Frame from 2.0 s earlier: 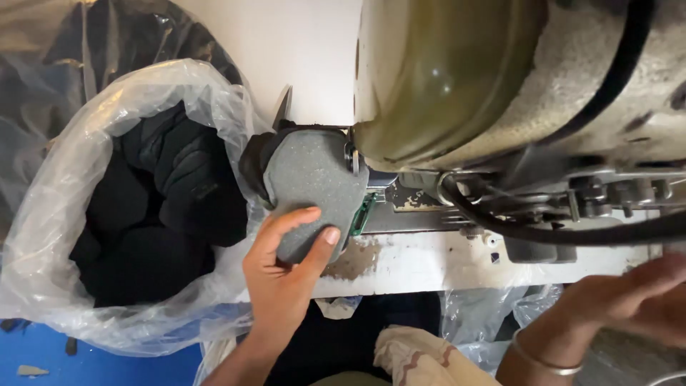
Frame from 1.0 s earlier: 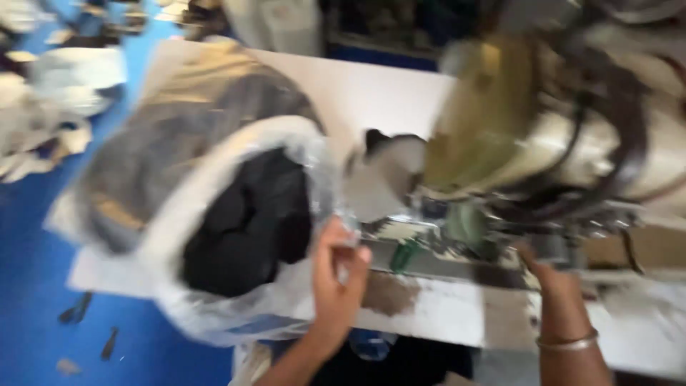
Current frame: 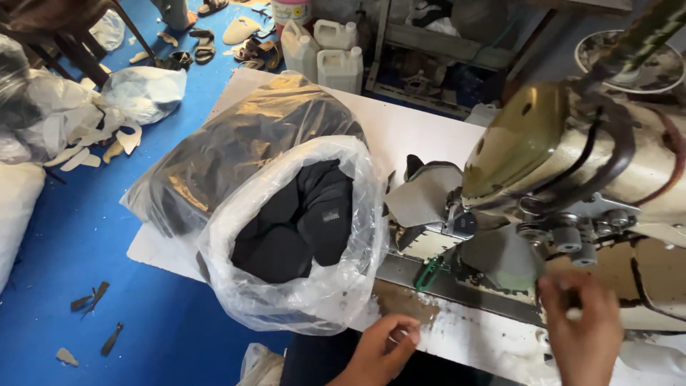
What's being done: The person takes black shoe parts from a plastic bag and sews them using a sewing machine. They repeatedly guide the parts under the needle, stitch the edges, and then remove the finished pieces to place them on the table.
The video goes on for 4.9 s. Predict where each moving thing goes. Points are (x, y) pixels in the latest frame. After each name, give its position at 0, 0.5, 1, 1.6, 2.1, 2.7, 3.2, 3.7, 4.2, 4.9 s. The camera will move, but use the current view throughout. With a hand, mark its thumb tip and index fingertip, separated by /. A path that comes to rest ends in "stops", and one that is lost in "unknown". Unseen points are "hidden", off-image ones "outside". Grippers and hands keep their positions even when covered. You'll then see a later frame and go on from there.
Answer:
grey fabric shoe part: (471, 288) (428, 341) (426, 344) (434, 360) (412, 365) (401, 356) (383, 339) (380, 332) (377, 326) (389, 322)
black fabric shoe part: (326, 225) (326, 225) (330, 226) (371, 277) (395, 325) (377, 323) hidden hidden hidden hidden
left hand: (415, 340)/(416, 325) (410, 336)/(417, 324) (332, 241)/(302, 214) (361, 305)/(347, 285) (377, 362)/(377, 343) (391, 360)/(392, 329) (373, 341)/(377, 317) (363, 329)/(373, 315) (360, 326)/(371, 311) (388, 357)/(354, 297)
right hand: (537, 282)/(547, 276) (431, 353)/(447, 327) (435, 358)/(439, 347) (444, 370)/(440, 343) (424, 365)/(421, 349) (411, 365)/(413, 354) (413, 366)/(420, 360) (419, 366)/(420, 348) (417, 365)/(418, 343) (423, 370)/(429, 350)

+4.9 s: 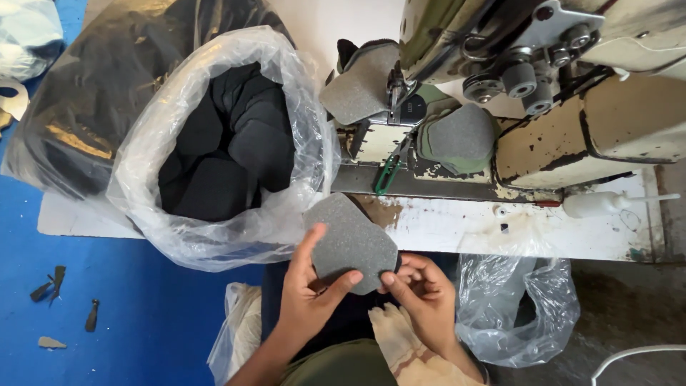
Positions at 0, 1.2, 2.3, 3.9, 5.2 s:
grey fabric shoe part: (349, 243) (349, 254) (344, 247) (353, 85) (339, 105)
left hand: (351, 276)/(306, 226) (356, 293)/(361, 265) (354, 284)/(355, 255) (343, 135)/(363, 100) (365, 148)/(356, 126)

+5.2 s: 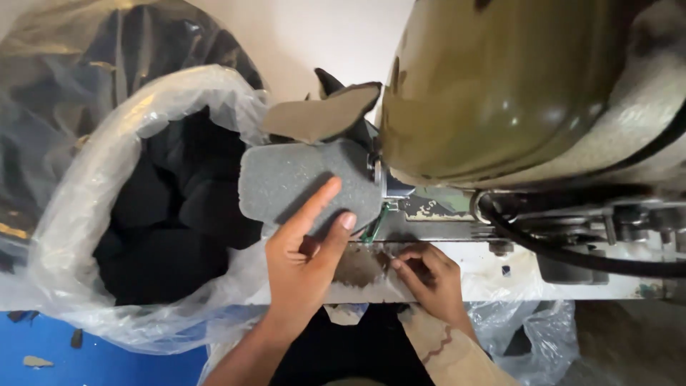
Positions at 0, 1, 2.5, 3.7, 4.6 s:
grey fabric shoe part: (311, 187) (319, 180) (330, 125) (338, 125) (338, 125)
black fabric shoe part: hidden hidden (187, 211) outside (327, 329)
green fabric shoe part: hidden hidden hidden outside (331, 328)
left hand: (349, 220)/(337, 185) (319, 218)/(303, 196) (300, 159)/(304, 116) outside (330, 346)/(329, 316)
right hand: (395, 263)/(403, 258) (399, 264)/(405, 259) (492, 180)/(511, 156) (409, 329)/(384, 297) outside/(350, 378)

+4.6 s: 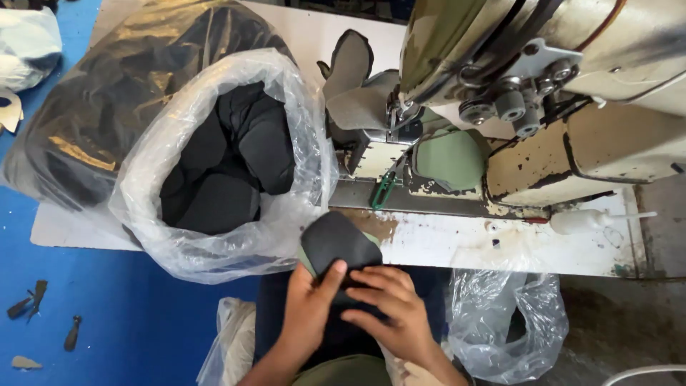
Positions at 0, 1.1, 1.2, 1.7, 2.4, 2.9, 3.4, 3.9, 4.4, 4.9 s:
black fabric shoe part: (340, 252) (342, 266) (342, 265) (346, 261) (355, 250) (349, 250) (353, 231) (355, 131) (359, 113) (344, 102)
green fabric shoe part: (343, 255) (362, 264) (362, 265) (364, 270) (368, 277) (370, 274) (371, 256) (373, 175) (365, 163) (346, 150)
left hand: (342, 270)/(341, 253) (347, 283)/(351, 259) (347, 281)/(348, 256) (347, 273)/(348, 246) (353, 280)/(328, 225) (352, 285)/(360, 262) (363, 269)/(366, 240) (367, 165)/(363, 126) (355, 154)/(366, 119) (335, 132)/(356, 103)
right hand: (353, 311)/(358, 288) (386, 285)/(382, 269) (386, 286)/(383, 269) (386, 282)/(381, 269) (385, 284)/(387, 268) (384, 287)/(385, 269) (393, 267)/(395, 247) (395, 171)/(398, 157) (623, 205)/(627, 214) (463, 223)/(475, 216)

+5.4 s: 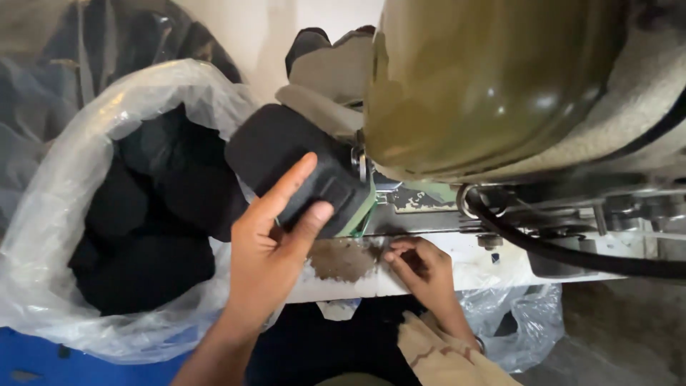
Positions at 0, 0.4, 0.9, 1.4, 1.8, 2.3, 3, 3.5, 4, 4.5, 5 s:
black fabric shoe part: (295, 166) (288, 180) (297, 165) (299, 188) (300, 189) (318, 189) (339, 200) stops
green fabric shoe part: (360, 209) (364, 198) (360, 204) (355, 209) (343, 183) (314, 125) hidden hidden hidden hidden hidden
bunch of stitched shoe parts: hidden hidden hidden hidden hidden (289, 77) (266, 169) (302, 267) (297, 262) (298, 271) (290, 265)
left hand: (325, 212)/(307, 162) (335, 218)/(325, 178) (346, 190)/(327, 152) (336, 221)/(325, 185) (347, 225)/(322, 182) (397, 237)/(338, 193) (278, 187)/(262, 155) (316, 341)/(295, 309) (291, 334)/(298, 301) (248, 284)/(267, 261) (327, 337)/(291, 310)
right hand: (390, 257)/(397, 247) (388, 254)/(395, 246) (389, 254)/(396, 246) (394, 258)/(400, 251) (643, 262)/outside (659, 195)/outside (454, 255)/(474, 243) (346, 293)/(342, 249) (331, 290)/(337, 263) (327, 289)/(345, 238) (334, 287)/(342, 276)

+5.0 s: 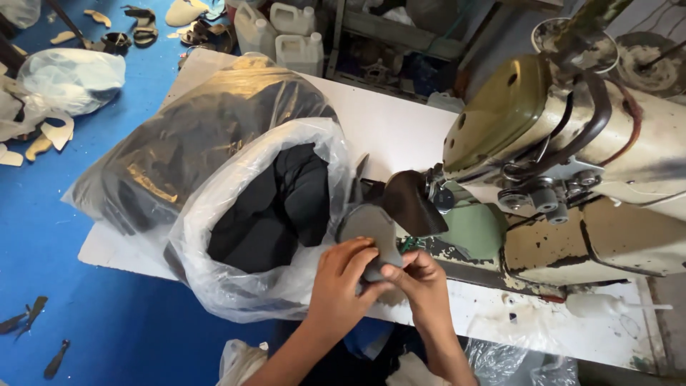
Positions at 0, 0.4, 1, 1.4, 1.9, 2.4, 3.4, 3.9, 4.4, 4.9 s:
black fabric shoe part: (413, 203) (413, 203) (413, 203) (413, 203) (413, 203) (413, 203) (413, 203) (413, 203) (413, 203) (406, 162)
bunch of stitched shoe parts: (370, 236) (363, 240) (371, 236) (368, 237) (376, 238) (377, 238) (378, 246) (371, 236) (374, 243) (366, 168)
left hand: (387, 286)/(373, 254) (348, 248)/(344, 246) (357, 235)/(356, 208) (361, 221)/(369, 221) (368, 226)/(370, 219) (363, 227)/(364, 214) (372, 224)/(373, 220) (375, 258)/(379, 241) (362, 222)/(335, 197) (369, 139)/(366, 122)
right hand: (388, 270)/(393, 266) (388, 264)/(394, 260) (382, 250)/(382, 227) (392, 251)/(389, 231) (388, 246)/(380, 231) (379, 250)/(383, 230) (392, 249)/(378, 232) (387, 241)/(389, 229) (385, 253)/(380, 232) (417, 256)/(412, 248)

